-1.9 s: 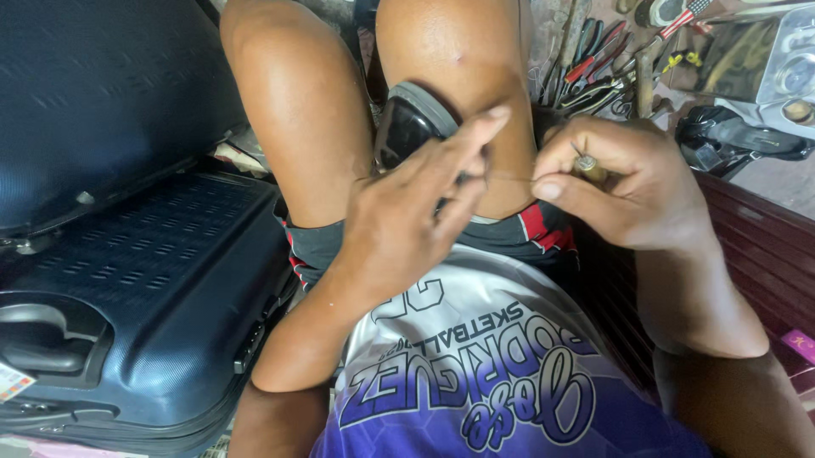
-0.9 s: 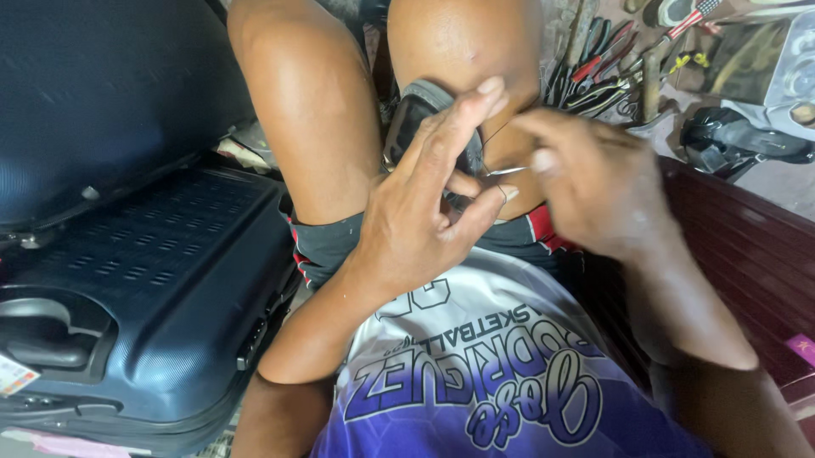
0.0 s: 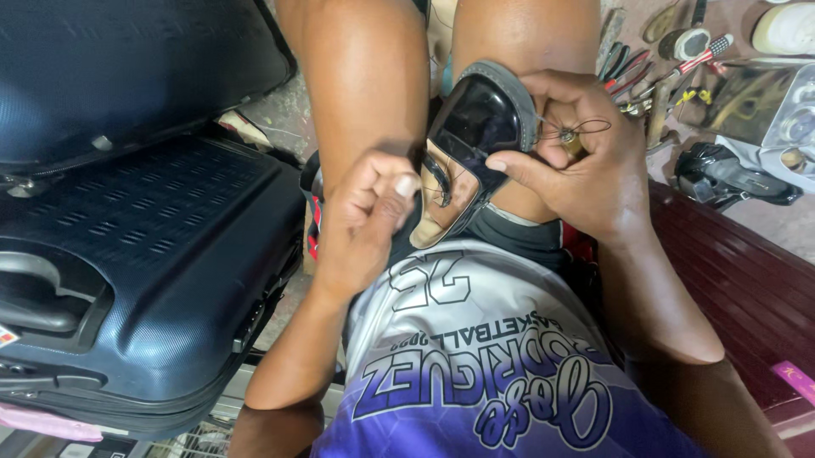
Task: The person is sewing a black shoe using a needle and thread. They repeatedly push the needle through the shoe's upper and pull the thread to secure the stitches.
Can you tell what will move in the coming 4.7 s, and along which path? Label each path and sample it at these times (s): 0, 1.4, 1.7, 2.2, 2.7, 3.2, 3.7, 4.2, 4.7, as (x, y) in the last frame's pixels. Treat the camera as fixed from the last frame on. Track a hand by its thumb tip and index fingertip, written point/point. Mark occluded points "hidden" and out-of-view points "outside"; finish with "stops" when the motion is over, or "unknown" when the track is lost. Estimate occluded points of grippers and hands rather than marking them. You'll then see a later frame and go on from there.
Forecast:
wooden-handled sewing awl: (570, 142) (607, 167) (580, 142) (529, 93) (516, 104) (604, 129) (587, 136) (554, 124) hidden
dark sewing thread: (579, 127) (561, 119) (348, 153) (352, 135) (352, 132) (364, 129) (386, 131) (387, 138) (399, 142)
left hand: (409, 179)/(415, 183) (451, 168)/(430, 129) (447, 163)/(416, 187) (382, 172)/(395, 184) (437, 171)/(409, 200) (442, 190)/(410, 126) (476, 187)/(447, 114) (473, 201)/(452, 142) (476, 199)/(462, 144)
right hand: (491, 160)/(523, 97) (543, 196)/(585, 79) (489, 184)/(531, 73) (464, 150)/(503, 51) (462, 145)/(499, 55) (591, 117)/(588, 101) (566, 127)/(551, 103) (565, 116)/(546, 110) (520, 111)/(539, 119)

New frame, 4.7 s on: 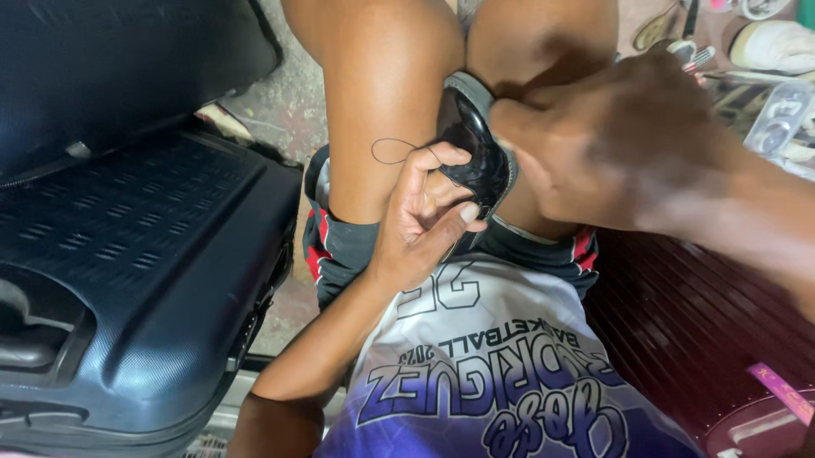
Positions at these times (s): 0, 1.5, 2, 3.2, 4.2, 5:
glossy black shoe with grey sole: (471, 155) (497, 132) (505, 149) (511, 136) (476, 164) (521, 146)
dark sewing thread: (395, 151) hidden hidden hidden (548, 148) (562, 193)
left hand: (473, 211)/(460, 155) (442, 154)/(460, 147) (499, 177)/(497, 195) (504, 169)/(509, 176) (439, 195)/(428, 163) (535, 176)/(549, 122)
right hand: (524, 127)/(542, 135) (545, 77)/(543, 94) (534, 111)/(536, 111) (572, 110)/(556, 98) (591, 148)/(656, 163) (601, 229)/(609, 226)

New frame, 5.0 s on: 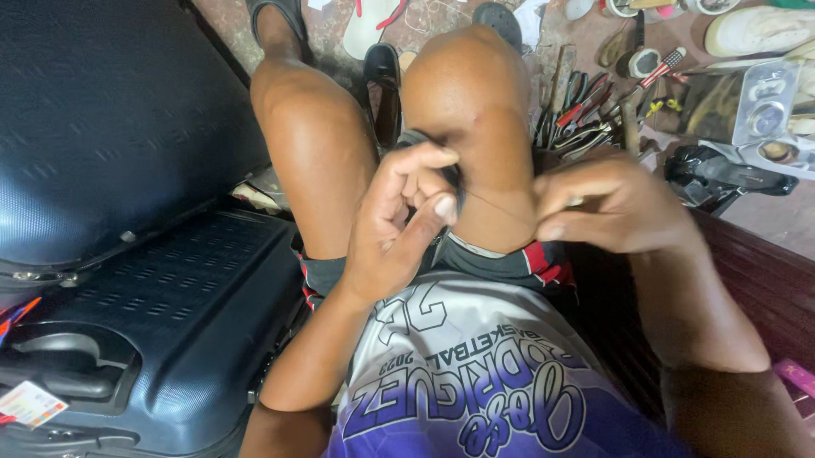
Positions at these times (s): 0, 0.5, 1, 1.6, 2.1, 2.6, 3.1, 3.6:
glossy black shoe with grey sole: (430, 178) (424, 184) (421, 190) (410, 210) (403, 210) (398, 212) (396, 212) (403, 206)
wooden-handled sewing awl: hidden hidden hidden (522, 180) (482, 185) (467, 182) (466, 179) (473, 175)
dark sewing thread: (497, 209) (503, 191) (507, 180) (475, 178) (460, 189) (348, 239) (304, 241) (322, 225)
left hand: (450, 200)/(448, 154) (499, 216)/(484, 131) (493, 225)/(459, 128) (356, 217)/(366, 210) (378, 231)/(376, 244) (270, 268)/(256, 304) (389, 230)/(358, 204) (371, 221)/(342, 260)
right hand: (537, 236)/(549, 232) (478, 203)/(478, 192) (717, 70)/(716, 61) (501, 192)/(492, 145) (427, 202)/(431, 146) (415, 195)/(417, 145) (412, 193)/(414, 145) (419, 195)/(427, 136)

